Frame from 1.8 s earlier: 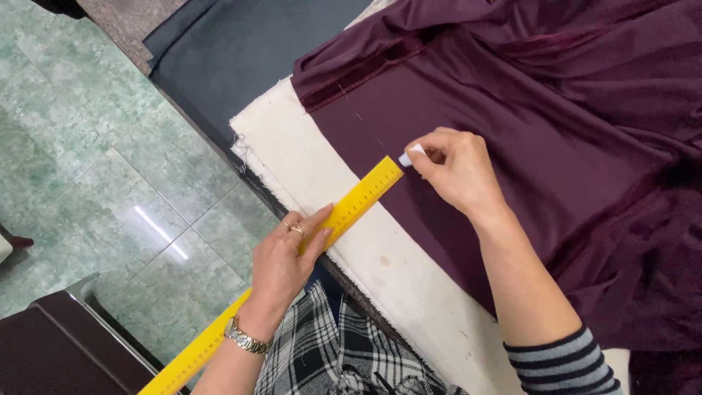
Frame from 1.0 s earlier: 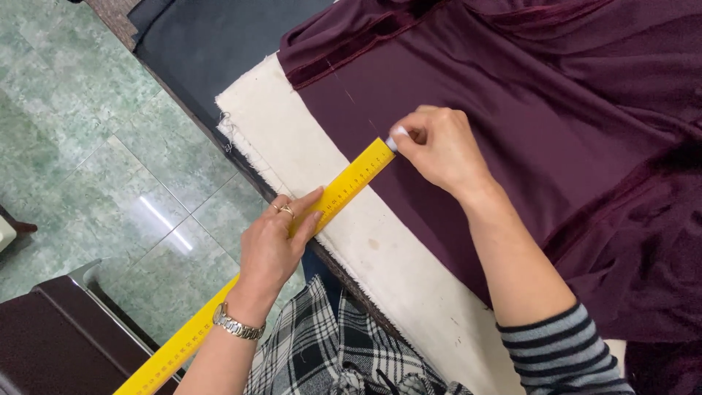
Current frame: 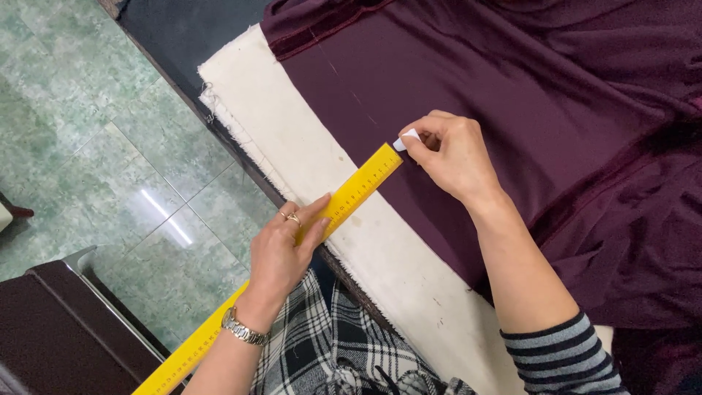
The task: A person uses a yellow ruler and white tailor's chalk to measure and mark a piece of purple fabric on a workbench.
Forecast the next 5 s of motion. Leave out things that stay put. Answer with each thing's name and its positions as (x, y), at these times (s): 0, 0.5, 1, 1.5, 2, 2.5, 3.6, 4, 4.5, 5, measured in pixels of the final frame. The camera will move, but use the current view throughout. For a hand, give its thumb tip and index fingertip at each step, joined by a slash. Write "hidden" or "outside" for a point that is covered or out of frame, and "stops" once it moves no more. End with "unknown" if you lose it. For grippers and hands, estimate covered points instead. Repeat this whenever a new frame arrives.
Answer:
yellow ruler: (337, 208) (359, 231) (367, 238) (369, 239) (372, 244) (394, 258) (409, 282) (408, 282) (407, 282) (421, 303)
white tailor's chalk: (406, 139) (453, 174) (459, 175) (446, 179) (456, 200) (469, 198) (492, 220) (483, 222) (479, 230) (509, 239)
left hand: (323, 223)/(327, 199) (343, 245)/(348, 222) (354, 253)/(359, 230) (358, 254)/(361, 232) (364, 260)/(366, 238) (381, 273)/(385, 251) (393, 296)/(397, 268) (393, 297)/(395, 268) (394, 299)/(395, 269) (406, 316)/(408, 288)
right hand: (410, 140)/(400, 136) (457, 178)/(443, 166) (462, 186)/(453, 170) (447, 178)/(441, 171) (458, 194)/(452, 190) (471, 200)/(467, 193) (492, 219)/(490, 222) (484, 220)/(481, 224) (486, 226)/(487, 236) (511, 235)/(510, 241)

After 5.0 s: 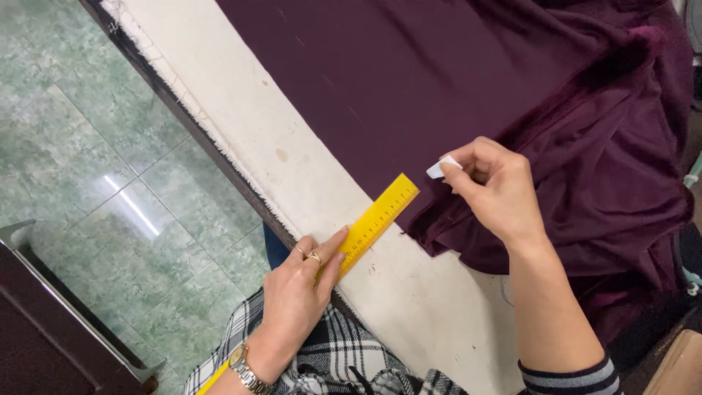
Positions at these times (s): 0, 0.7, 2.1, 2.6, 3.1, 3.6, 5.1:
yellow ruler: (354, 244) (355, 246) (373, 254) (374, 255) (285, 216) (214, 216) outside
white tailor's chalk: (442, 167) (423, 177) (452, 192) (447, 195) (477, 216) (378, 287) (627, 268)
purple velvet garment: (485, 60) (485, 60) (485, 60) (485, 60) (485, 60) (485, 60) (535, 73)
left hand: (337, 256)/(342, 227) (339, 258)/(342, 229) (349, 269)/(355, 239) (353, 268)/(359, 239) (276, 237)/(275, 207) (304, 198)/(308, 159) (400, 4)/outside
right hand: (444, 163)/(443, 169) (426, 173)/(423, 181) (454, 189)/(453, 193) (450, 191)/(445, 195) (482, 216)/(483, 227) (381, 284)/(392, 293) (634, 275)/(624, 279)

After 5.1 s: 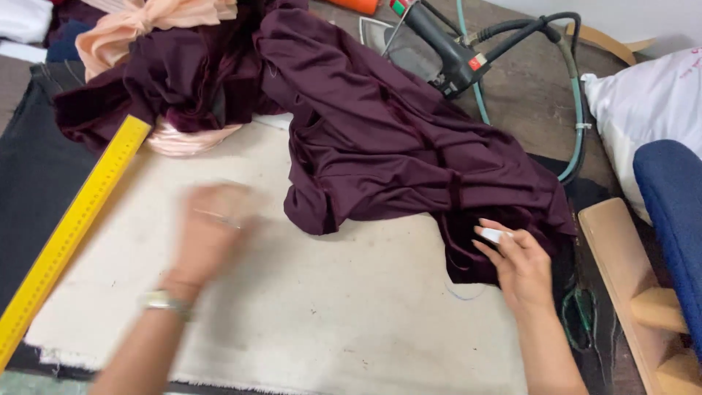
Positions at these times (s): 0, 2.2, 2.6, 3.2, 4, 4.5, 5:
white tailor's chalk: (494, 235) hidden hidden (441, 186) (544, 256) (426, 219) (383, 149)
purple velvet garment: (367, 132) (443, 75) (329, 152) (274, 130) (307, 170) (316, 185) (310, 181)
left hand: (248, 213)/(237, 188) outside outside (25, 167)/(33, 133) (59, 219)/(61, 184) (153, 239)/(141, 207) (129, 169)/(130, 152)

